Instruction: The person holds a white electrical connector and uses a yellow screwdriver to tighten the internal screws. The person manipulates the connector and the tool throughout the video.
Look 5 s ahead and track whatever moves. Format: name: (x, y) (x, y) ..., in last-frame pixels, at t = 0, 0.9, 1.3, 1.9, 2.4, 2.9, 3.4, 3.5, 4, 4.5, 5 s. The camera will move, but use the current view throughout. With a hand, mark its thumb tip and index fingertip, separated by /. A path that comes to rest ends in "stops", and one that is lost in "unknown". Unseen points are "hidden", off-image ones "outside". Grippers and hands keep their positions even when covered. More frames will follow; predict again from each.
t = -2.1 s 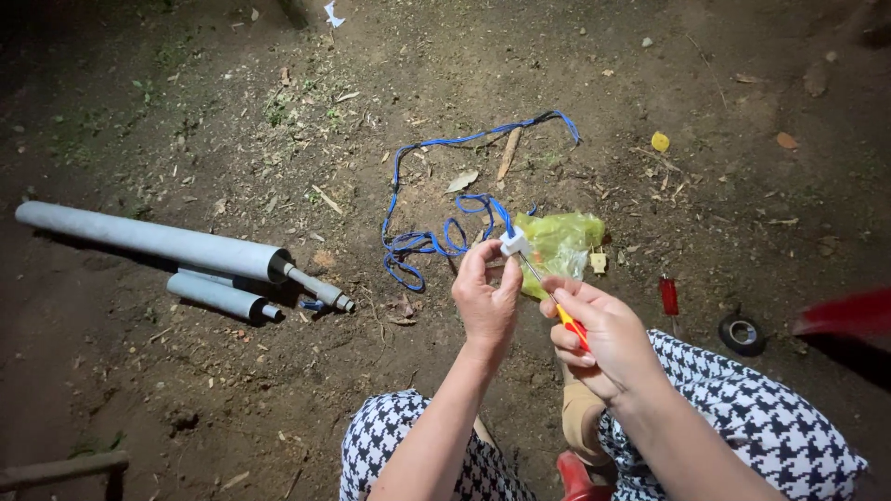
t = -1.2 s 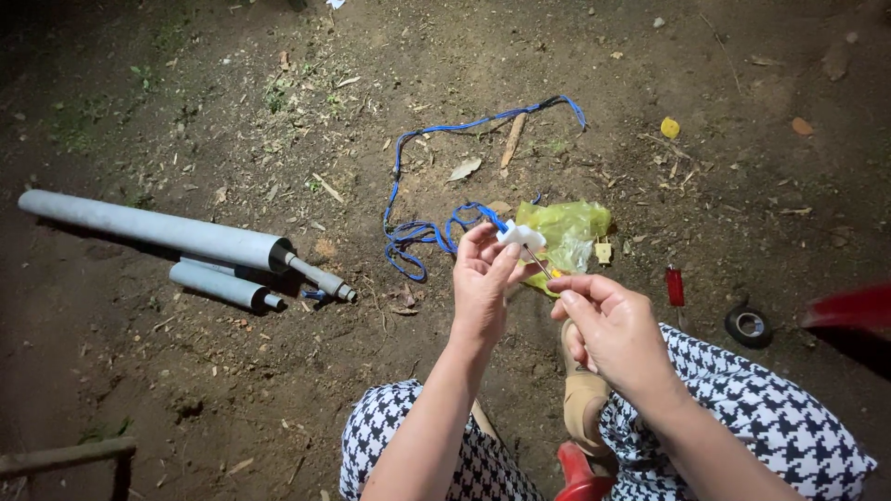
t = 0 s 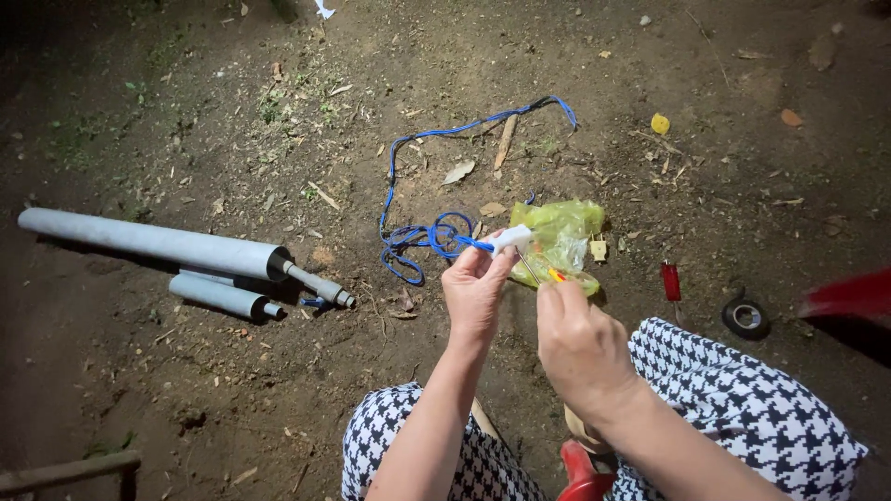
white electrical plug: (512, 239) (500, 239) (502, 237) (500, 237) (496, 231) (488, 233) (492, 234) (493, 233) stops
yellow and red screwdriver: (554, 276) (546, 288) (544, 267) (538, 267) (553, 278) (581, 294) (543, 265) (540, 263) (551, 274) (539, 265) (561, 279)
left hand: (512, 251)/(506, 231) (506, 242)/(494, 231) (506, 246)/(494, 234) (504, 246)/(491, 232) (499, 243)/(485, 228) (489, 238)/(483, 229) (490, 239)/(488, 229) (490, 240)/(488, 229) (496, 244)/(486, 226) (495, 243)/(478, 224) (498, 238)/(488, 225)
right hand: (550, 293)/(550, 297) (533, 280)/(544, 279) (565, 297)/(552, 278) (553, 283)/(557, 291) (547, 273)/(539, 284) (559, 304)/(559, 274) (553, 283)/(548, 267) (557, 284)/(547, 270) (551, 280)/(546, 276) (540, 283)/(540, 268) (550, 284)/(545, 267)

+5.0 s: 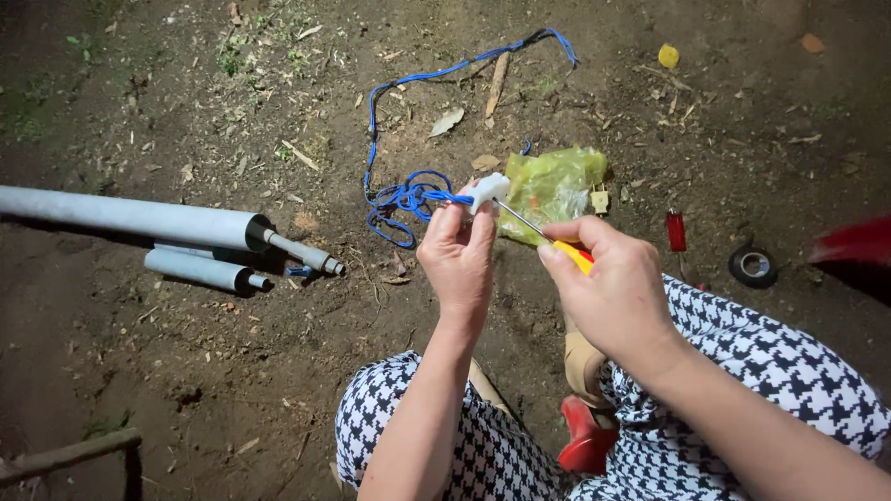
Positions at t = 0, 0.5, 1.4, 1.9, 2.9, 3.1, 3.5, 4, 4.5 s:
white electrical plug: (486, 191) (488, 187) (489, 190) (531, 216) (568, 211) (557, 227) (561, 230) (560, 227) (573, 213)
yellow and red screwdriver: (562, 248) (553, 239) (582, 237) (608, 200) (592, 197) (563, 198) (569, 199) (575, 202) (615, 206)
left hand: (489, 203)/(478, 187) (492, 201)/(478, 181) (486, 199)/(493, 199) (522, 216)/(533, 216) (543, 238)/(525, 197) (552, 241)/(542, 191) (563, 246)/(563, 208) (567, 248)/(564, 209) (576, 253)/(575, 207)
right hand: (549, 255)/(543, 234) (544, 245)/(540, 234) (591, 240)/(571, 237) (561, 262)/(569, 194) (569, 222)/(570, 195) (566, 242)/(563, 214) (584, 238)/(572, 206) (566, 245)/(564, 206) (586, 211)/(580, 199)

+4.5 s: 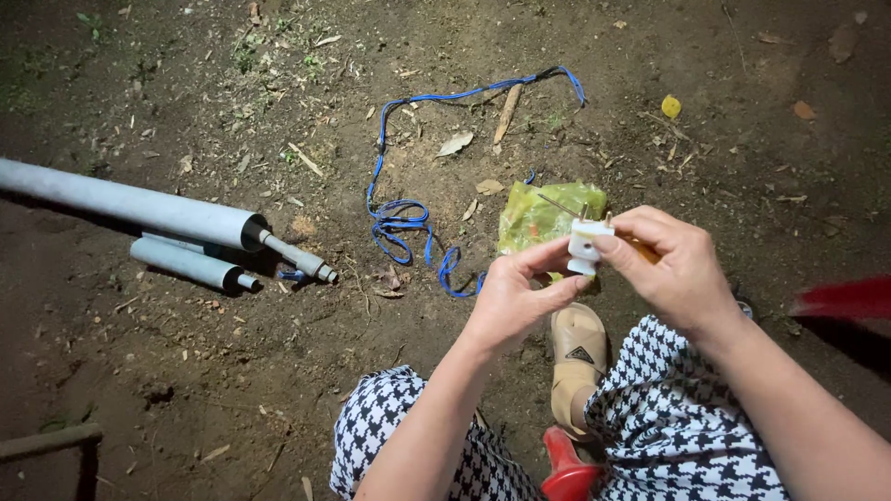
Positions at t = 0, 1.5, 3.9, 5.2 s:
white electrical plug: (588, 245) (570, 284) outside (572, 264)
yellow and red screwdriver: (629, 242) (608, 283) hidden (638, 252)
blue electrical cord: (383, 210) (383, 210) (564, 261) (366, 248)
left hand: (588, 284)/(589, 239) (558, 267)/(577, 278) (432, 275)/(419, 261) (578, 293)/(569, 233)
right hand: (601, 244)/(595, 232) (609, 294)/(579, 280) outside (577, 277)/(603, 248)

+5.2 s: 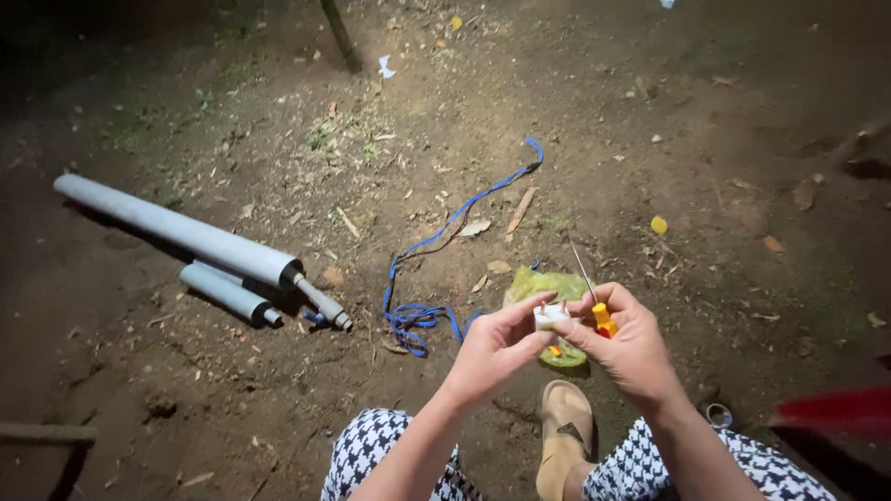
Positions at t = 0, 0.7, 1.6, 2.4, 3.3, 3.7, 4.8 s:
white electrical plug: (551, 317) (506, 338) (499, 337) (540, 361) (544, 348) (555, 342) (546, 342)
yellow and red screwdriver: (601, 313) (525, 368) (519, 369) (583, 362) (582, 356) (581, 357) (572, 362)
left hand: (554, 342)/(551, 294) (501, 343)/(505, 315) (496, 347)/(497, 325) (534, 370)/(538, 348) (540, 354)/(542, 332) (541, 338)/(542, 328) (537, 328)/(538, 331)
right hand: (553, 326)/(576, 308) (546, 407)/(532, 368) (536, 408)/(525, 370) (559, 356)/(556, 346) (559, 351)/(559, 333) (553, 361)/(560, 342) (547, 361)/(550, 347)

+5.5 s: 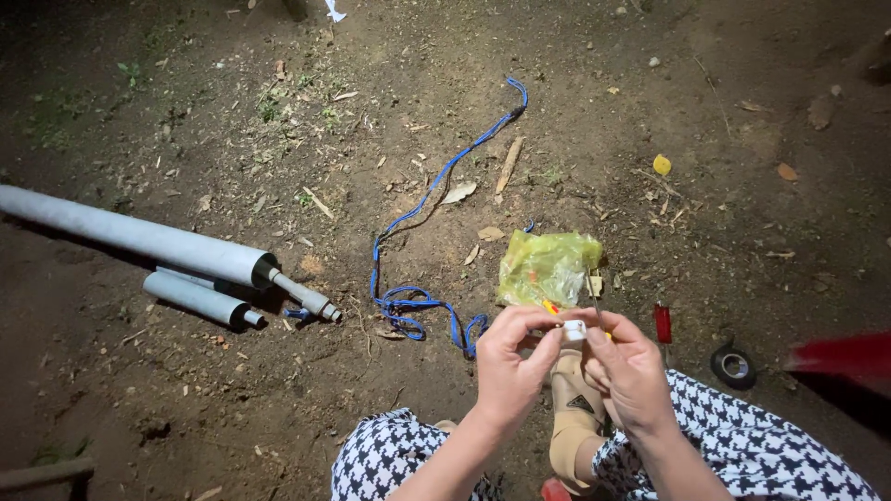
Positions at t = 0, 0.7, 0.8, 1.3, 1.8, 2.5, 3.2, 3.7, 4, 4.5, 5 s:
white electrical plug: (574, 330) (580, 339) (583, 339) (557, 320) (580, 317) (584, 322) (588, 314) (588, 315) (603, 319) (605, 323) (608, 329)
yellow and red screwdriver: (603, 334) (604, 337) (606, 337) (603, 346) (608, 333) (599, 298) (617, 331) (622, 328) (634, 314) stops
left hand: (558, 330)/(560, 324) (570, 336)/(571, 328) (571, 336)/(572, 329) (544, 306)/(547, 305) (545, 302)/(559, 296) (577, 337)/(575, 305) (586, 352)/(579, 304) (583, 336)/(581, 309) (584, 349)/(590, 316) (585, 351)/(587, 342) (596, 358)/(594, 321)
right hand: (591, 335)/(580, 316) (593, 326)/(590, 331) (594, 325)/(594, 334) (560, 344)/(586, 301) (578, 330)/(592, 302) (596, 326)/(576, 296) (587, 331)/(595, 302) (597, 325)/(600, 302) (619, 316)/(612, 307) (622, 317)/(613, 310) (621, 328)/(615, 314)

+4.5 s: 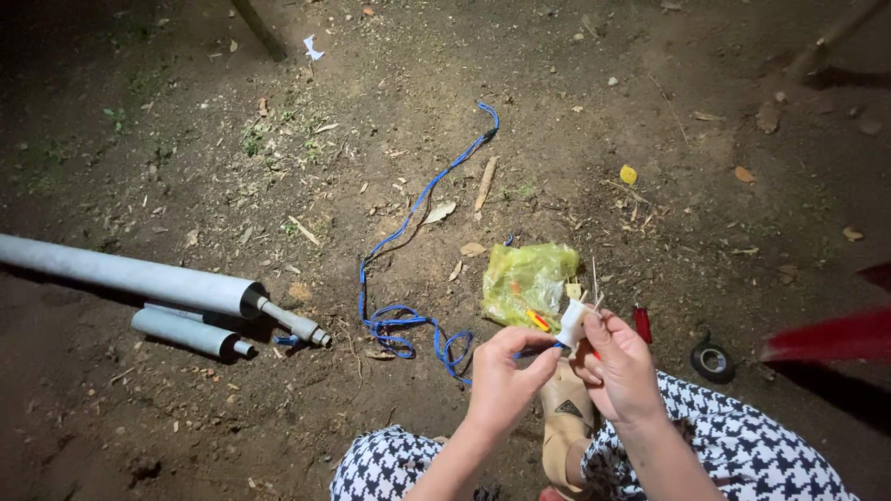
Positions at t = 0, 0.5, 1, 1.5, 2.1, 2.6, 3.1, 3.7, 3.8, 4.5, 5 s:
white electrical plug: (574, 326) (576, 331) (569, 334) (564, 328) (564, 331) (562, 331) (561, 332) (559, 334) (558, 334) (561, 337) (546, 325)
yellow and red screwdriver: (600, 309) (601, 310) (592, 332) (597, 341) (594, 345) (593, 347) (591, 352) (622, 358) (628, 359) (672, 368) (615, 306)
left hand: (555, 353)/(557, 344) (563, 357)/(560, 323) (560, 355)/(560, 324) (559, 356)/(551, 324) (559, 354)/(558, 315) (558, 351)/(557, 317) (553, 345)/(551, 330) (548, 332)/(553, 325) (549, 331)/(553, 324) (552, 331)/(555, 323) (537, 320)/(542, 310)
right hand: (590, 319)/(583, 313) (591, 329)/(585, 317) (584, 339)/(568, 312) (576, 354)/(572, 314) (571, 351)/(570, 318) (569, 352)/(570, 320) (557, 352)/(572, 328) (603, 356)/(586, 314) (611, 355)/(597, 312) (672, 345)/(635, 319) (605, 338)/(606, 318)

